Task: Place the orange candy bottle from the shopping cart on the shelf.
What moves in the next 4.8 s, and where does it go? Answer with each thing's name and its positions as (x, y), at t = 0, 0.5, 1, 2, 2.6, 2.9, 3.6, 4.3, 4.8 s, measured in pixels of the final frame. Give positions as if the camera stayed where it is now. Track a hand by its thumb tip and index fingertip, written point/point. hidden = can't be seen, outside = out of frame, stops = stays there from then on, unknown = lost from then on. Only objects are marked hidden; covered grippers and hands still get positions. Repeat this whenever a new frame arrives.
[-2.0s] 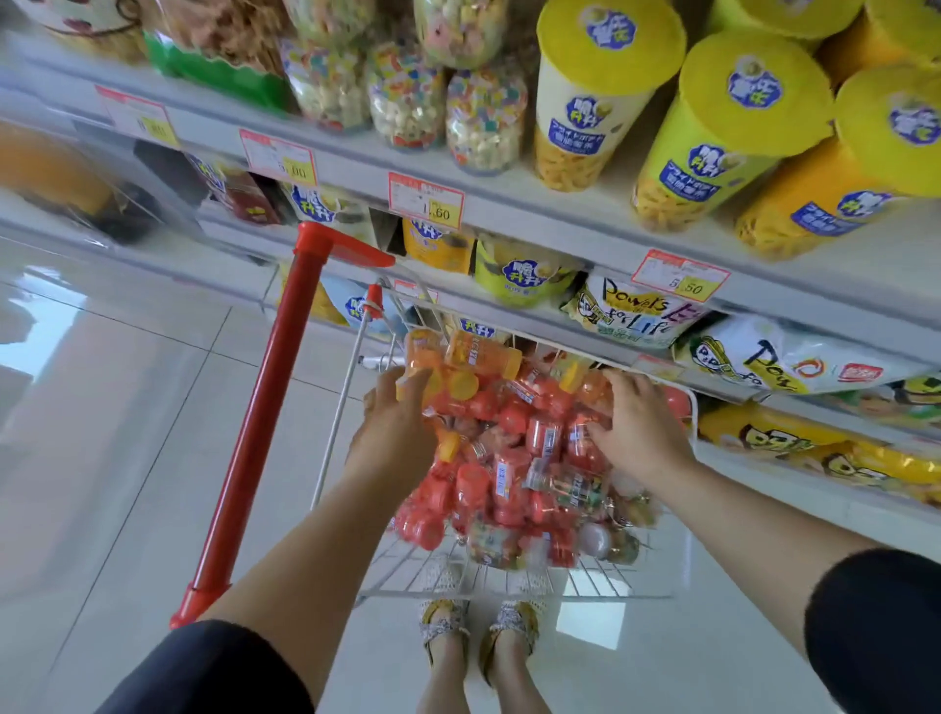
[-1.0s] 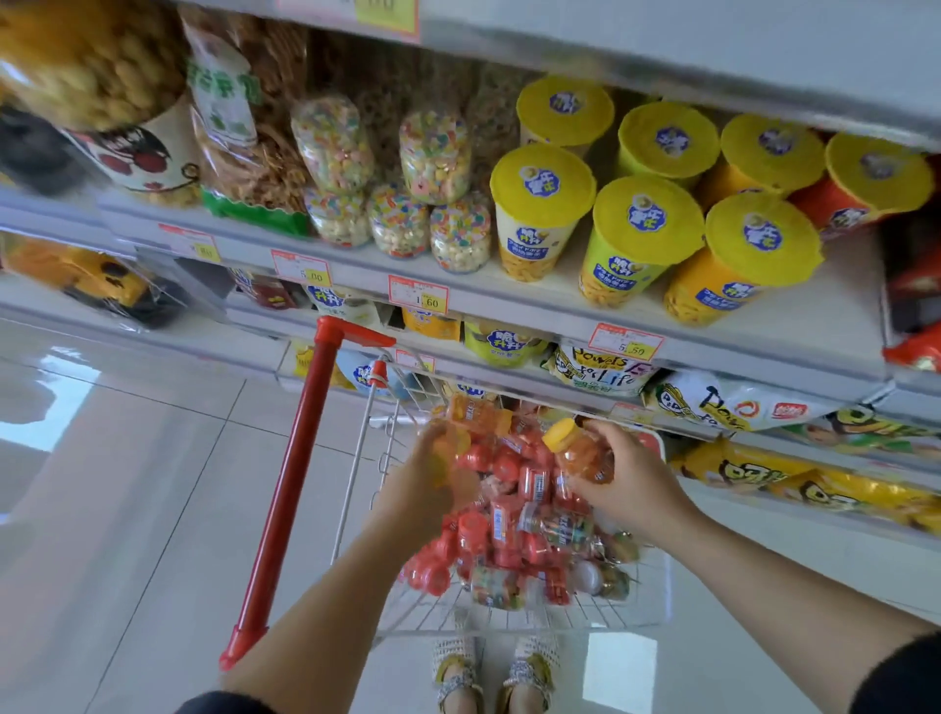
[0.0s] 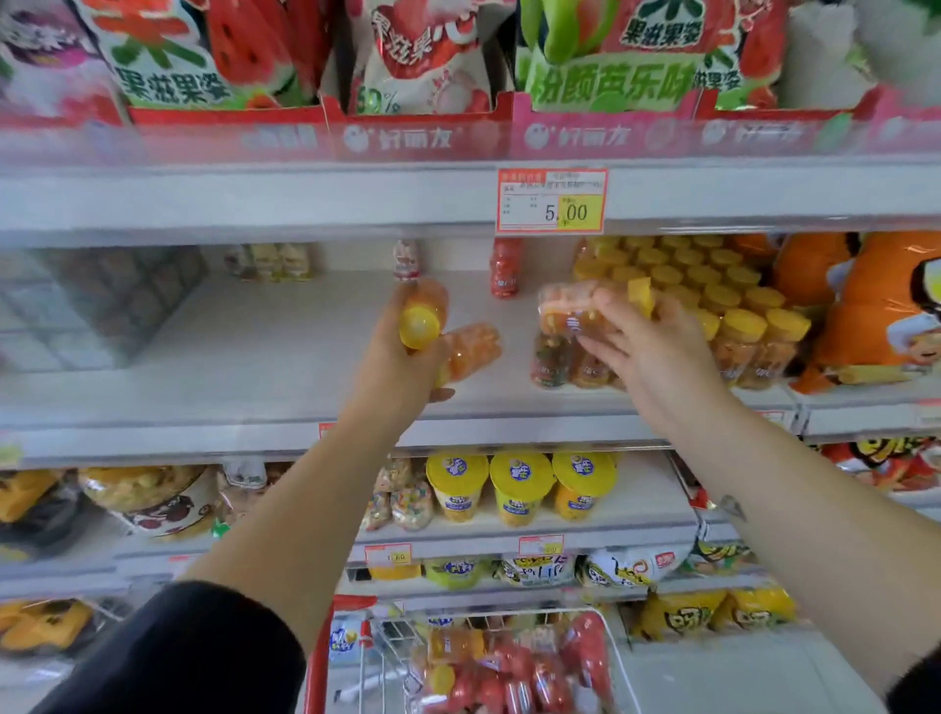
orange candy bottle with yellow lid: (588, 306) (587, 241) (564, 253) hidden hidden hidden (540, 289) stops
orange candy bottle with yellow lid: (468, 352) (493, 304) (490, 302) (483, 305) (504, 300) (507, 301) (561, 225) (554, 268) (536, 273)
orange candy bottle with yellow lid: (422, 317) (449, 288) (444, 295) (441, 298) (430, 299) (430, 298) (433, 296) (437, 297) (450, 295)
left hand: (452, 338)/(421, 277) (480, 295)/(462, 272) (468, 288)/(431, 265) (462, 288)/(431, 274) (446, 285)/(421, 280) (447, 285)/(422, 280) (450, 285)/(426, 277) (454, 285)/(425, 275) (464, 286)/(435, 273)
right hand: (593, 299)/(604, 290) (591, 235)/(611, 222) (549, 240)/(573, 218) (486, 330)/(460, 293) (502, 306)/(487, 274) (500, 288)/(495, 266) (576, 217)/(555, 200) (560, 238)/(556, 237) (497, 251)/(475, 247)

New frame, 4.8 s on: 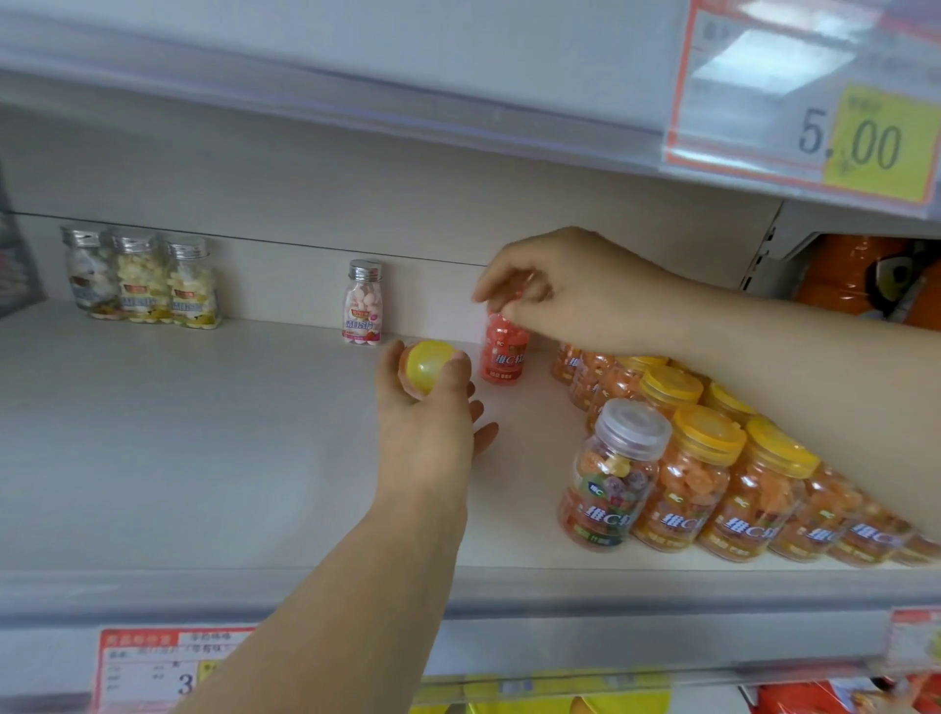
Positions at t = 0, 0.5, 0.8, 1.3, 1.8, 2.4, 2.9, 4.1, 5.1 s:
orange candy bottle with yellow lid: (429, 368) (478, 358) (507, 338) (576, 253) (576, 267) (555, 324) (564, 331) (569, 328) (634, 303)
left hand: (454, 355)/(409, 333) (460, 378)/(441, 335) (507, 388)/(472, 342) (496, 394)/(484, 354) (496, 399)/(498, 365) (500, 398)/(504, 366) (503, 398)/(508, 365) (502, 400)/(507, 365) (618, 525)/(587, 420)
right hand: (512, 305)/(477, 297) (461, 330)/(464, 322) (524, 311)/(493, 297) (593, 232)/(609, 216) (578, 250)/(587, 222) (555, 303)/(561, 286) (563, 311)/(572, 291) (576, 303)/(584, 290) (680, 531)/(671, 423)

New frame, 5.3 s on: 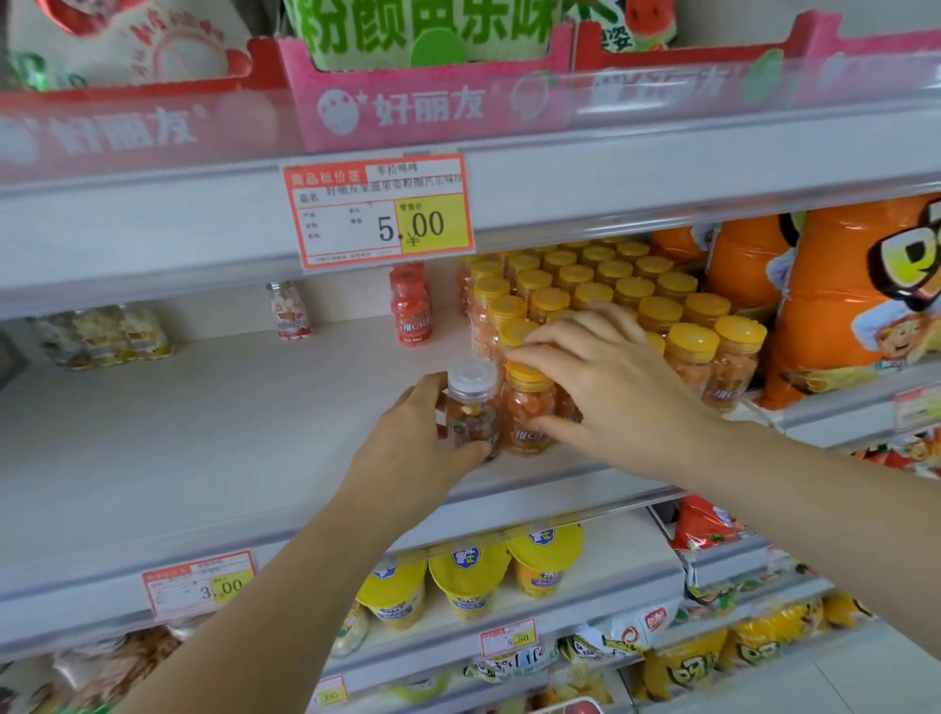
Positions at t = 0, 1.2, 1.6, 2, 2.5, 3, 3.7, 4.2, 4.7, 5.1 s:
orange candy bottle with yellow lid: hidden outside outside outside outside outside outside (701, 306) (637, 303) (628, 293)
orange candy bottle with yellow lid: hidden outside outside outside outside outside outside (756, 595) (702, 486) (694, 470)
orange candy bottle with yellow lid: hidden outside outside outside outside outside (602, 543) (491, 478) (488, 437) (493, 425)
left hand: (491, 444)/(465, 380) outside outside outside outside outside outside/(787, 572) (751, 571)/(647, 479) (708, 491)/(618, 417) (717, 472)/(613, 401)
right hand: (529, 429)/(512, 356) outside outside outside outside outside outside (708, 286)/(721, 236) (634, 290)/(629, 245) (614, 316)/(620, 264)

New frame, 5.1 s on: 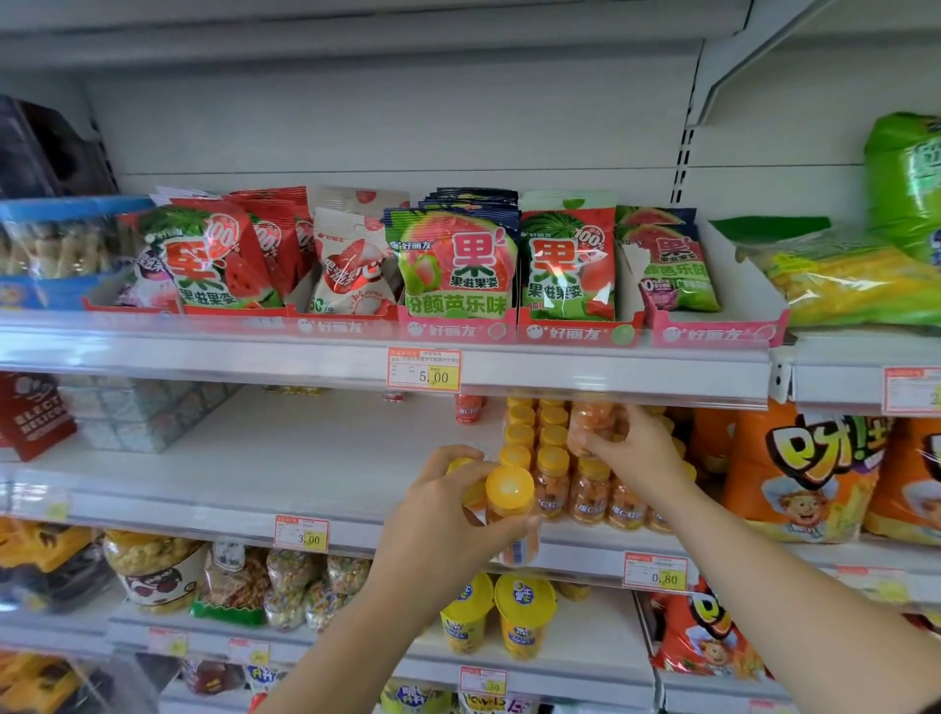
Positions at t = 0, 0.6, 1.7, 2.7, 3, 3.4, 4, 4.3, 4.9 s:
orange candy bottle with yellow lid: (593, 424) (556, 430) stops
orange candy bottle with yellow lid: (512, 514) (483, 508) (617, 432) (601, 435) stops
orange candy bottle with yellow lid: (468, 483) (444, 483) (506, 491) (487, 487) (489, 485) (491, 480) (504, 484) (559, 507) (633, 484)
left hand: (542, 527)/(516, 482) (512, 521)/(489, 482) (501, 486)/(529, 469) (483, 480)/(507, 461) (488, 477)/(514, 458) (491, 472)/(517, 454) (510, 471)/(516, 438) (588, 480)/(564, 451) (622, 524)/(623, 479)
right hand: (575, 438)/(592, 403) (535, 449)/(558, 408) (604, 458)/(609, 431) (588, 457)/(596, 404) (588, 458)/(595, 404) (585, 460)/(593, 402) (604, 469)/(619, 432) (532, 549)/(553, 507) (628, 513)/(612, 479)

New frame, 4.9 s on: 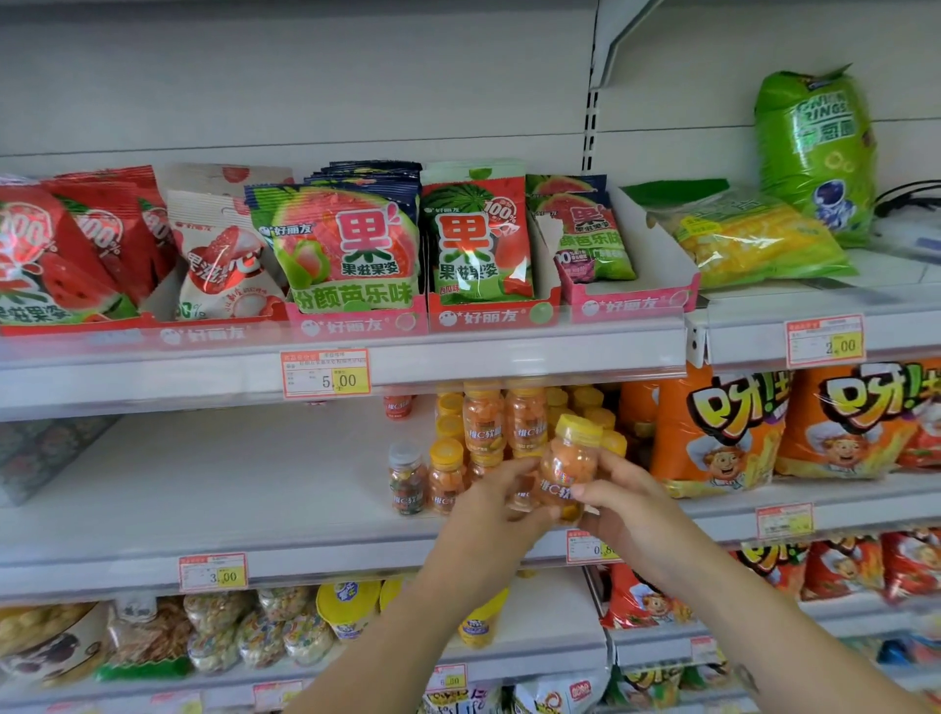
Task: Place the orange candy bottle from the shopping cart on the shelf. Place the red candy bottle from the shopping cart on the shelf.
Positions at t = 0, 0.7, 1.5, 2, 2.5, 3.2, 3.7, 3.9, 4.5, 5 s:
orange candy bottle with yellow lid: (566, 465) (580, 417) (571, 417) stops
left hand: (557, 509)/(554, 464) (504, 554)/(500, 511) (493, 551)/(487, 508) (494, 551)/(488, 510) (495, 550)/(491, 509) outside/(412, 711) outside outside outside outside
right hand: (564, 497)/(545, 463) (566, 434)/(575, 402) (555, 442)/(568, 392) (553, 443)/(570, 397) (558, 453)/(579, 397) outside outside outside outside outside

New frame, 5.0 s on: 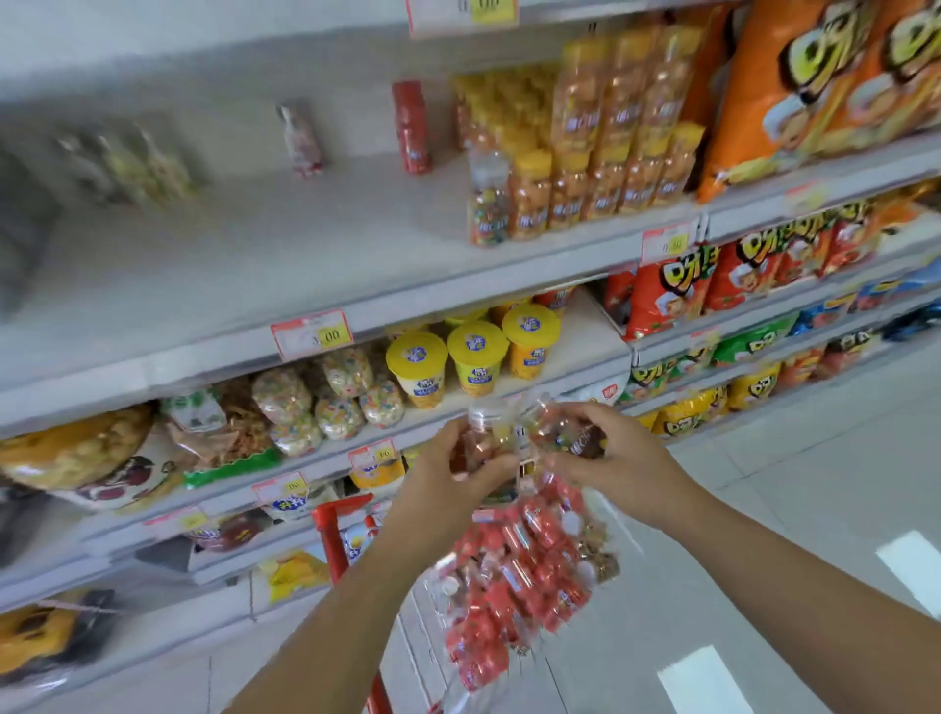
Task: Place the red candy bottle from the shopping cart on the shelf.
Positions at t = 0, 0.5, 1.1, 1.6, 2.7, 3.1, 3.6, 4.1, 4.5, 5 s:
mixed-color candy bottle with white lid: (487, 436) (357, 238) (408, 203) (453, 181) (478, 180) (478, 180) (478, 180) (478, 180) (478, 180) hidden
mixed-color candy bottle with white lid: (563, 430) (430, 245) (441, 206) (469, 230) (414, 203) (431, 179) (464, 167) (461, 166) (461, 166) hidden
left hand: (514, 461)/(497, 443) (377, 280)/(366, 231) (424, 239)/(412, 195) (463, 219)/(456, 179) (401, 234)/(433, 207) (441, 191)/(443, 163) (464, 190)/(467, 152) (408, 190)/(428, 154) (508, 463)/(523, 451) (569, 539)/(579, 508)
right hand: (540, 462)/(541, 423) (408, 277)/(428, 258) (415, 234)/(438, 207) (442, 249)/(477, 220) (397, 234)/(432, 205) (441, 276)/(456, 262) (451, 286)/(455, 265) (467, 329)/(483, 294) (581, 562)/(578, 558) (594, 588)/(583, 550)

